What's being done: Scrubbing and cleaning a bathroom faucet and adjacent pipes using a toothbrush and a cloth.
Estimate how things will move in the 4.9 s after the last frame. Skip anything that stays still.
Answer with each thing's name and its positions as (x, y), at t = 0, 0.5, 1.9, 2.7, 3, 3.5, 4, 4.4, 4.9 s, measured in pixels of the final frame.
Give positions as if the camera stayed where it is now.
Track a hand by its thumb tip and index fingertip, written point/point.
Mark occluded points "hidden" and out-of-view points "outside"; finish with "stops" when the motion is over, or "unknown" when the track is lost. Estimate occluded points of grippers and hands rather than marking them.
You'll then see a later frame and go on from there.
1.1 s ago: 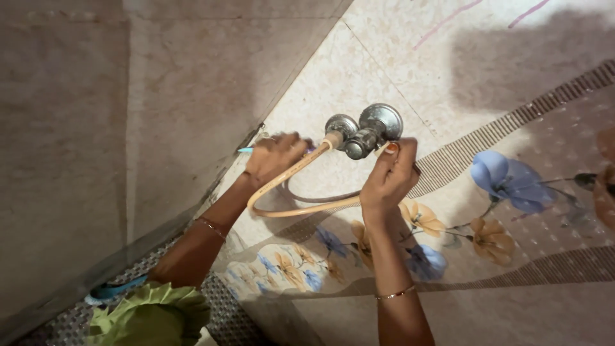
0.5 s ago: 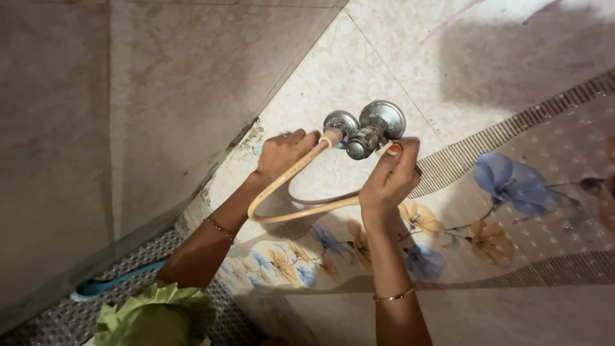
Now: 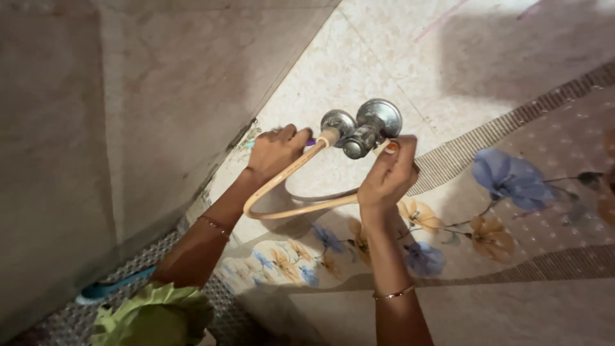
purple and teal toothbrush: (292, 143) (289, 142) (298, 140) (312, 167) (312, 178) (316, 176) stops
left hand: (304, 145)/(308, 135) (301, 147)/(306, 133) (314, 142)/(312, 136) (313, 162)/(317, 171) (317, 163)/(319, 175) (321, 168)/(321, 176) (322, 168)/(323, 176) (324, 165)/(323, 173) (317, 168)/(317, 175)

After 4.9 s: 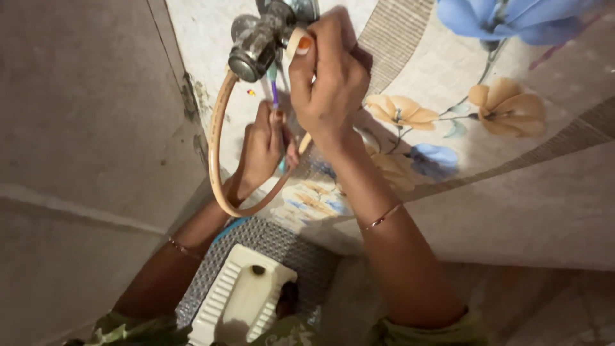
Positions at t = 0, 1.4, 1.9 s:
purple and teal toothbrush: (277, 115) (203, 73) (171, 64)
left hand: (269, 111)/(278, 117) (205, 62)/(205, 89) (202, 47)/(183, 72)

